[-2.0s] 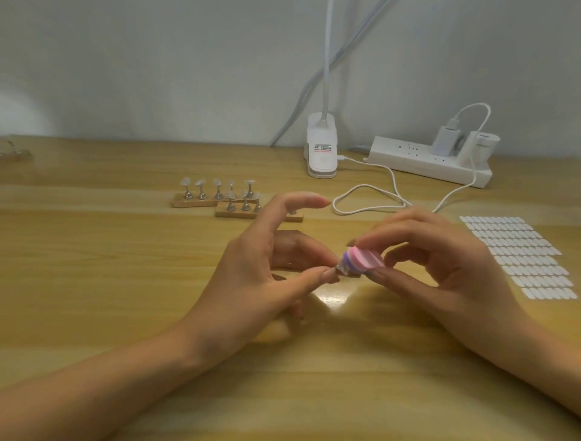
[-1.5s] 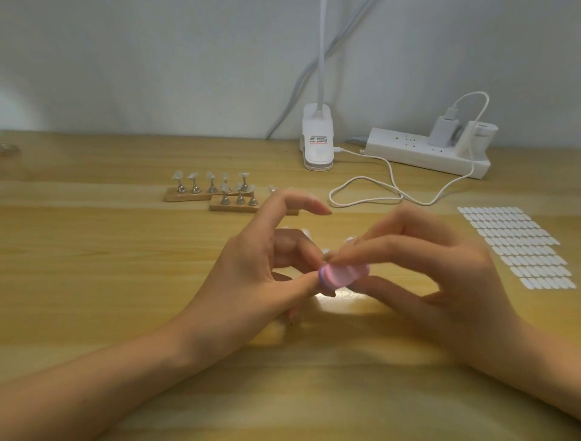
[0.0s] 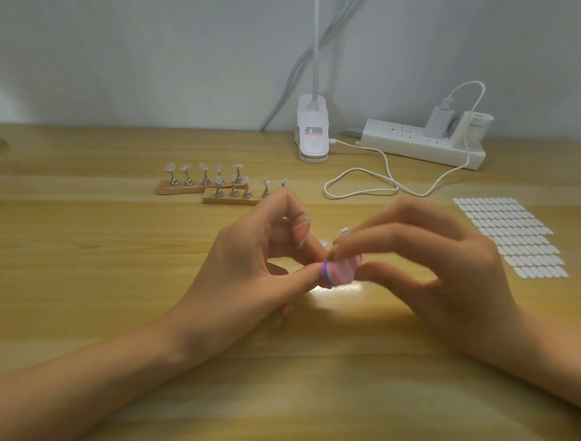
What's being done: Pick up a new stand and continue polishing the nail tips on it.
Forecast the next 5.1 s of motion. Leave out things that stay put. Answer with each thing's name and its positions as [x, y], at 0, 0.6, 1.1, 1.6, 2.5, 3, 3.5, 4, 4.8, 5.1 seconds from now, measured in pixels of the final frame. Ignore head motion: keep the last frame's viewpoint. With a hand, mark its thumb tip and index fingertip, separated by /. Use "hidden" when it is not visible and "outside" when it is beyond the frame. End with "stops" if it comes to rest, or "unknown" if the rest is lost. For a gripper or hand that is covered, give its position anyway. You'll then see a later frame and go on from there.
pink and purple nail buffer: [341, 271] [341, 273] [344, 266] [341, 266] [352, 242] [343, 272] [343, 267] [372, 227] [345, 262] [344, 265]
left hand: [342, 262]/[300, 237] [342, 264]/[300, 239] [345, 266]/[300, 240] [342, 259]/[296, 237] [343, 263]/[291, 236] [338, 267]/[294, 231] [342, 263]/[294, 232] [344, 265]/[292, 230] [341, 263]/[303, 221] [340, 265]/[300, 223]
right hand: [347, 255]/[337, 246] [347, 256]/[334, 248] [347, 256]/[337, 248] [348, 256]/[339, 237] [350, 252]/[342, 226] [345, 259]/[340, 234] [349, 260]/[342, 233] [368, 239]/[365, 211] [351, 260]/[340, 234] [343, 262]/[337, 239]

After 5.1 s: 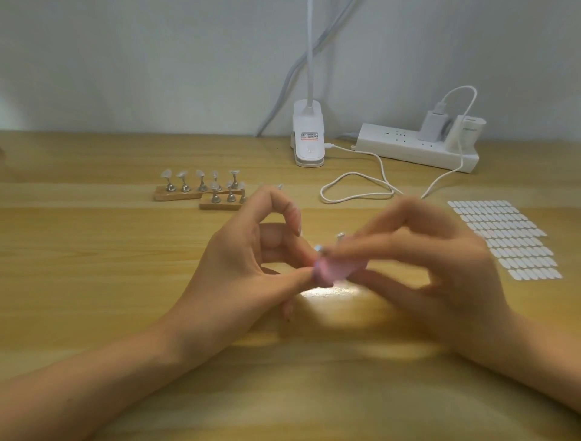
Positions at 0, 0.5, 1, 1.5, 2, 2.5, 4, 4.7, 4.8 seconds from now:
pink and purple nail buffer: [340, 270] [326, 288] [347, 262] [369, 227] [341, 281] [338, 280] [368, 219] [357, 239] [361, 243]
small metal stand with nail tip: hidden hidden hidden [342, 275] hidden hidden [315, 242] [325, 258] [329, 262]
left hand: [335, 270]/[296, 228] [332, 268]/[286, 226] [338, 281]/[290, 233] [340, 286]/[298, 236] [328, 281]/[295, 237] [326, 270]/[293, 237] [328, 254]/[307, 201] [331, 267]/[318, 206] [335, 268]/[323, 209]
right hand: [339, 267]/[332, 244] [341, 265]/[335, 242] [344, 263]/[343, 234] [363, 240]/[363, 210] [348, 267]/[340, 239] [345, 269]/[340, 243] [369, 214]/[346, 207] [359, 245]/[340, 217] [362, 241]/[348, 223]

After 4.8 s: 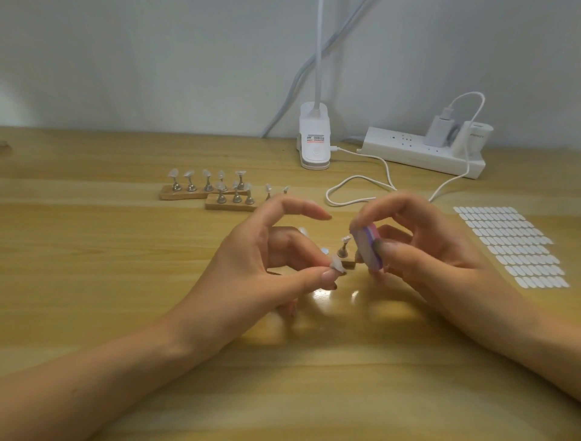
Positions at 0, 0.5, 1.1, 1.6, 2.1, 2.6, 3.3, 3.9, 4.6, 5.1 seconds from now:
pink and purple nail buffer: [369, 247] [360, 252] [363, 258] [360, 254] [361, 257] [348, 282] [362, 265] [368, 256] [363, 257] [381, 248]
small metal stand with nail tip: [336, 266] [336, 266] [337, 268] [335, 264] [337, 269] [337, 272] [337, 277] [344, 276] [340, 270] [339, 264]
left hand: [342, 272]/[332, 213] [341, 277]/[331, 206] [342, 274]/[334, 212] [339, 271]/[326, 201] [339, 268]/[317, 219] [341, 267]/[307, 226] [348, 268]/[309, 234] [348, 270]/[310, 236] [337, 263]/[302, 235] [346, 260]/[318, 217]
right hand: [370, 245]/[356, 227] [356, 274]/[343, 232] [357, 269]/[354, 247] [357, 261]/[350, 240] [357, 267]/[348, 246] [353, 273]/[346, 251] [361, 267]/[354, 237] [367, 262]/[360, 232] [357, 272]/[350, 242] [380, 250]/[377, 216]

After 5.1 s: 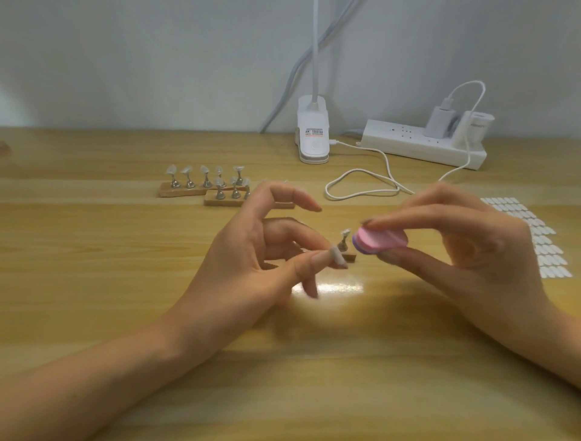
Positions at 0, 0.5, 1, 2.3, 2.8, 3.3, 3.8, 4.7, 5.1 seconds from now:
pink and purple nail buffer: [379, 240] [366, 262] [348, 277] [393, 208] [391, 197] [388, 198] [389, 196] [370, 254] [362, 267]
small metal stand with nail tip: [337, 256] [325, 260] hidden [297, 208] [331, 245] [323, 231] stops
small metal stand with nail tip: [343, 241] [343, 241] [343, 241] [343, 241] [343, 241] [343, 241] [345, 231] [335, 258] [341, 256]
left hand: [344, 253]/[316, 210] [335, 270]/[318, 204] [340, 268]/[315, 211] [321, 216]/[297, 134] [337, 245]/[370, 174] [340, 233]/[358, 167] [359, 239]/[384, 167] [339, 265]/[327, 185] [345, 259]/[333, 186]
right hand: [378, 242]/[375, 208] [365, 267]/[357, 238] [351, 265]/[341, 247] [391, 218]/[384, 189] [399, 204]/[386, 187] [399, 206]/[382, 187] [392, 209]/[384, 188] [374, 258]/[365, 230] [364, 267]/[356, 246]

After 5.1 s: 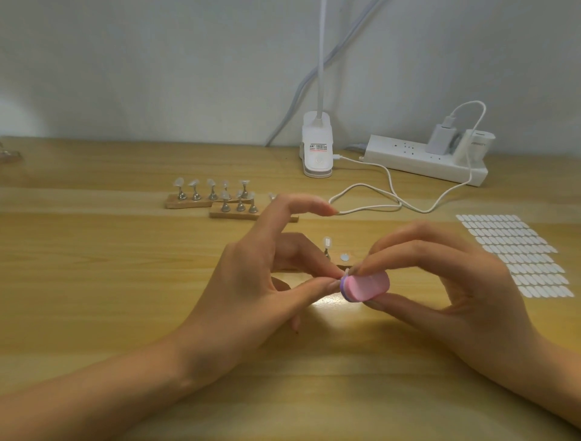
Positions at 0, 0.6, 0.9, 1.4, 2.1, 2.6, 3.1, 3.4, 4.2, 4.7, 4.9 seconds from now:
pink and purple nail buffer: [365, 286] [372, 278] [365, 289] [370, 274] [352, 306] [357, 291] [381, 259] [356, 306] [370, 269] [354, 297] [354, 299]
small metal stand with nail tip: [344, 275] [348, 290] [348, 290] [348, 290] hidden hidden [352, 293] stops
left hand: [348, 276]/[337, 205] [351, 289]/[330, 228] [353, 285]/[333, 229] [347, 285]/[329, 236] [347, 282]/[328, 238] [349, 281]/[327, 239] [356, 288]/[330, 243] [350, 283]/[329, 244] [354, 281]/[324, 247] [361, 284]/[320, 251] [361, 286]/[318, 253]
right hand: [366, 286]/[359, 264] [373, 284]/[369, 259] [366, 294]/[364, 278] [365, 293]/[359, 267] [358, 298]/[352, 273] [357, 294]/[351, 271] [376, 276]/[372, 244] [361, 294]/[355, 268] [365, 285]/[360, 255] [359, 288]/[358, 262] [358, 290]/[359, 262]

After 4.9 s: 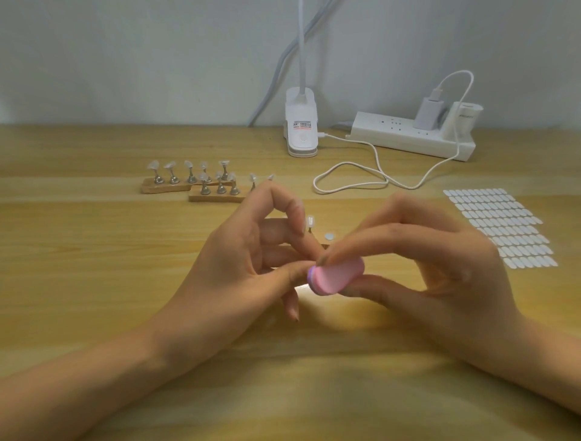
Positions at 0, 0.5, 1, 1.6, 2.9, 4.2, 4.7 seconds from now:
pink and purple nail buffer: [336, 275] [347, 246] [366, 220] [356, 243] [344, 281] [373, 216] [350, 257]
small metal stand with nail tip: [332, 265] [331, 265] [336, 272] [334, 264] hidden [316, 237] [321, 243]
left hand: [342, 262]/[296, 229] [338, 263]/[296, 229] [342, 258]/[297, 230] [343, 259]/[292, 228] [338, 260]/[289, 231] [325, 242]/[294, 202] [329, 255]/[307, 189]
right hand: [340, 266]/[340, 237] [340, 260]/[341, 232] [362, 237]/[360, 207] [354, 258]/[345, 232] [350, 267]/[340, 244] [376, 229]/[362, 194] [353, 257]/[339, 228]

